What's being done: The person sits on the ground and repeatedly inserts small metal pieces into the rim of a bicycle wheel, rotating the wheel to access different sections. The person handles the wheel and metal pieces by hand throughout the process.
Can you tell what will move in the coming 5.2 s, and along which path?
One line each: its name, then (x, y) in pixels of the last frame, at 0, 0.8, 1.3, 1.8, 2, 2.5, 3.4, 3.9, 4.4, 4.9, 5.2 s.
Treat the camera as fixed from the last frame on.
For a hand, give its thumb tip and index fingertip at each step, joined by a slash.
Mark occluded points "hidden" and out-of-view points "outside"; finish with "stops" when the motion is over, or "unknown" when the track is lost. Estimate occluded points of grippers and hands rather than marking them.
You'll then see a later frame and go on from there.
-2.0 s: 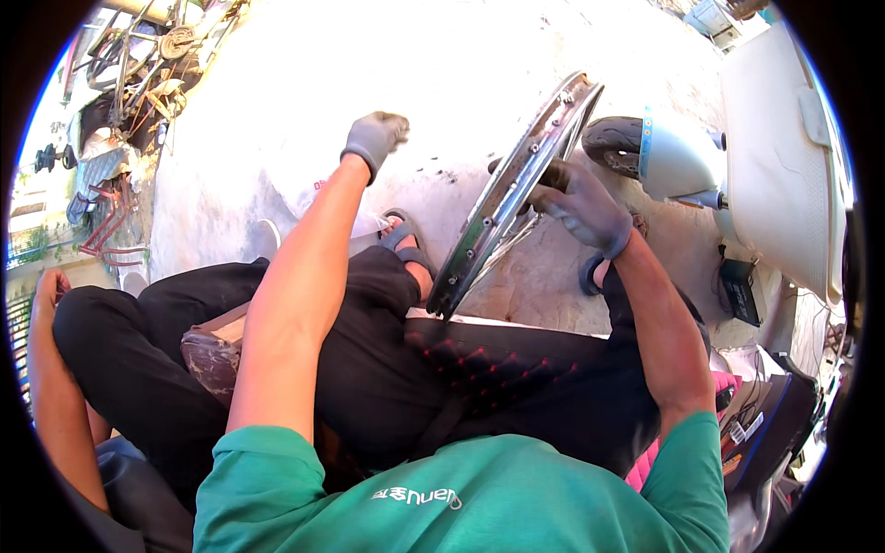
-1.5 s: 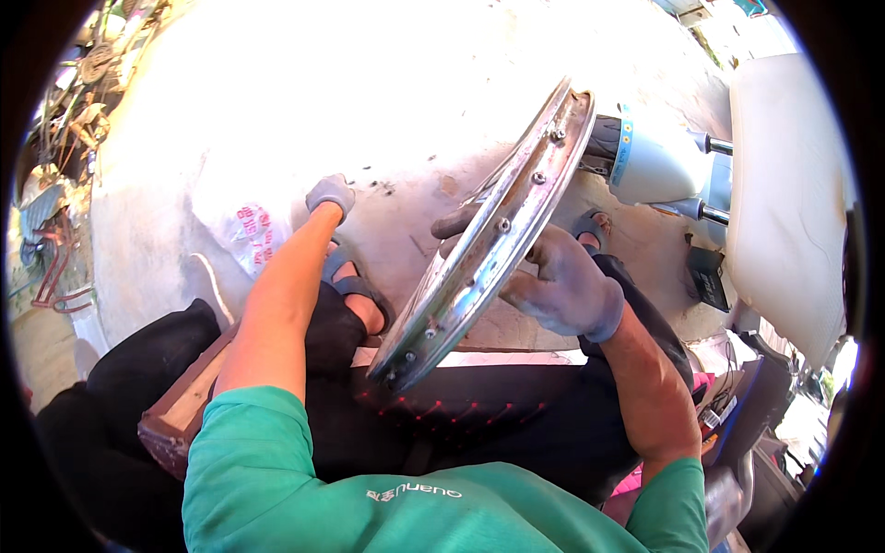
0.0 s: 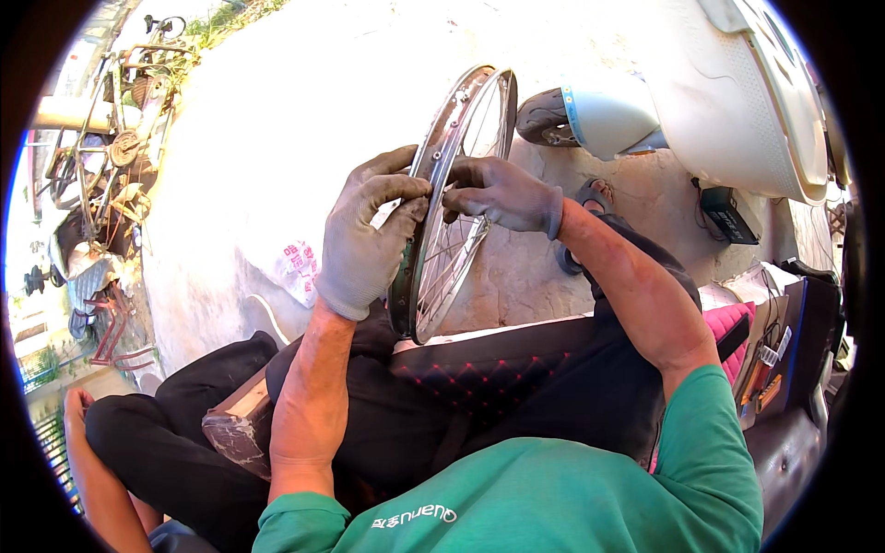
silver spoked bicycle wheel: (451, 207) (439, 208) (434, 210) (459, 195) (467, 196) (457, 194) (459, 194) (461, 196) (456, 198) (449, 199) (448, 200)
left hand: (420, 206)/(424, 187) (413, 199)/(417, 185) (413, 197)/(413, 180) (416, 195)/(417, 181) (410, 194)/(416, 181) (400, 197)/(409, 179) (406, 194)/(412, 179) (406, 196)/(414, 178) (401, 206)/(412, 185) (405, 197)/(413, 177) (433, 182)/(433, 157)
right hand: (443, 195)/(424, 188) (445, 194)/(428, 187) (443, 193)/(434, 172) (423, 202)/(407, 193) (427, 194)/(412, 194) (422, 196)/(412, 199) (428, 203)/(412, 203) (430, 201)/(413, 200) (427, 201)/(410, 197) (427, 192)/(414, 195) (449, 187)/(434, 176)

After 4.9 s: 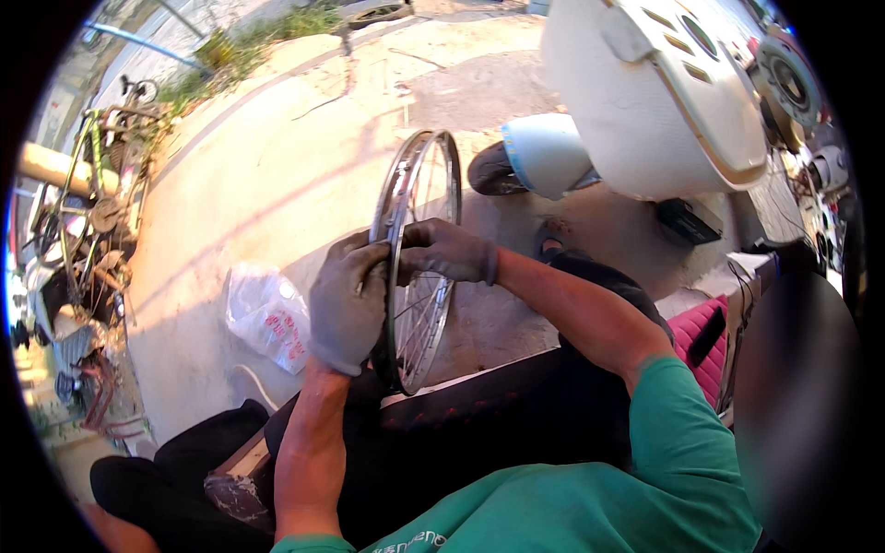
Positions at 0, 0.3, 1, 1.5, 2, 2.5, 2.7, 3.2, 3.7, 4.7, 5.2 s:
silver spoked bicycle wheel: (415, 263) (414, 264) (411, 235) (405, 236) (406, 236) (409, 234) (409, 236) (409, 236) (409, 237) (413, 262) (409, 265)
left hand: (376, 266)/(381, 247) (399, 250)/(397, 228) (417, 255)/(393, 221) (409, 251)/(389, 212) (410, 249)/(387, 208) (414, 246)/(389, 207) (415, 247)/(389, 209) (416, 247)/(390, 208) (419, 247)/(391, 207) (370, 236)/(363, 211) (369, 235)/(364, 214)
right hand: (394, 258)/(384, 261) (414, 252)/(400, 243) (421, 228)/(405, 224) (419, 223)/(401, 217) (419, 221)/(404, 214) (421, 232)/(411, 211) (421, 223)/(404, 218) (421, 221)/(403, 217) (419, 223)/(400, 216) (398, 230)/(383, 228) (392, 240)/(378, 240)

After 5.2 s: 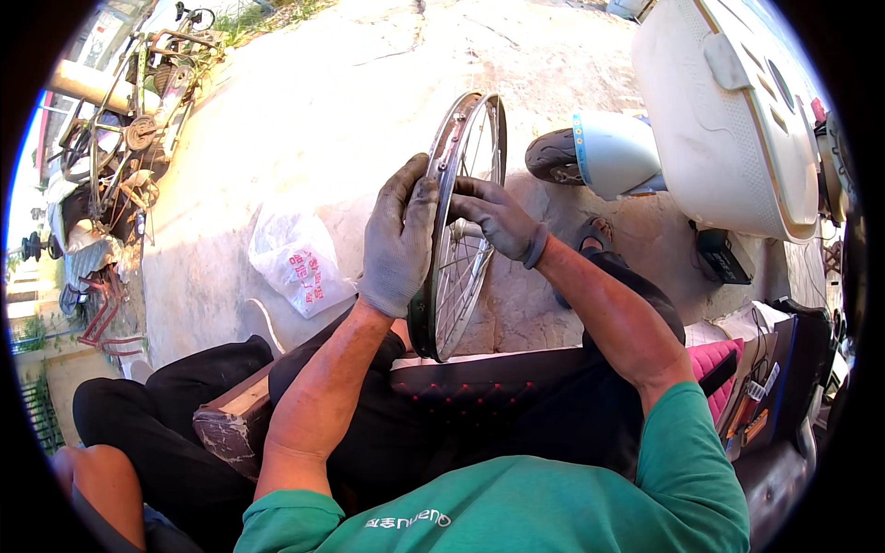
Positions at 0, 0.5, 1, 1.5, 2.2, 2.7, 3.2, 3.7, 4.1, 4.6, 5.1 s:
left hand: (424, 188)/(420, 167) (419, 184)/(419, 163) (413, 180)/(416, 163) (414, 178)/(413, 159) (414, 180)/(412, 162) (410, 180)/(410, 161) (412, 180)/(406, 159) (427, 186)/(402, 156) (431, 188)/(407, 158) (440, 195)/(415, 162) (429, 195)/(413, 171)
right hand: (445, 199)/(429, 196) (443, 204)/(428, 202) (433, 217)/(423, 218) (430, 218)/(421, 218) (428, 216)/(418, 218) (426, 221)/(415, 218) (427, 221)/(416, 214) (452, 182)/(438, 172) (489, 141)/(483, 138) (475, 139)/(467, 145) (472, 119)/(461, 126)

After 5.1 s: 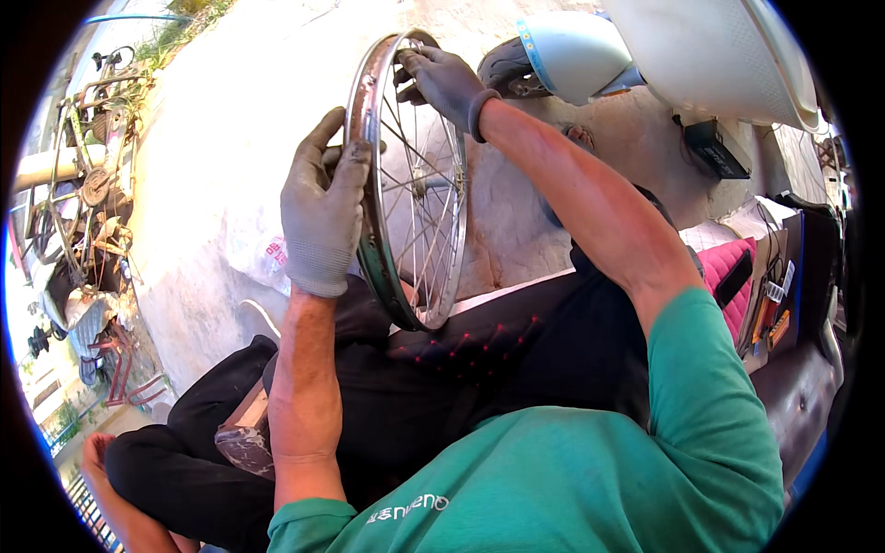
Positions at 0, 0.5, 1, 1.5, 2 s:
silver spoked bicycle wheel: (408, 181) (419, 192) (418, 146) (427, 147) (432, 148)
left hand: (361, 146)/(341, 126) (376, 151)/(361, 135) (416, 184)/(410, 177) stops
right hand: (399, 53)/(391, 64) (412, 68)/(399, 75) (411, 89)/(398, 92) (420, 95)/(406, 95) (423, 111)/(425, 102)

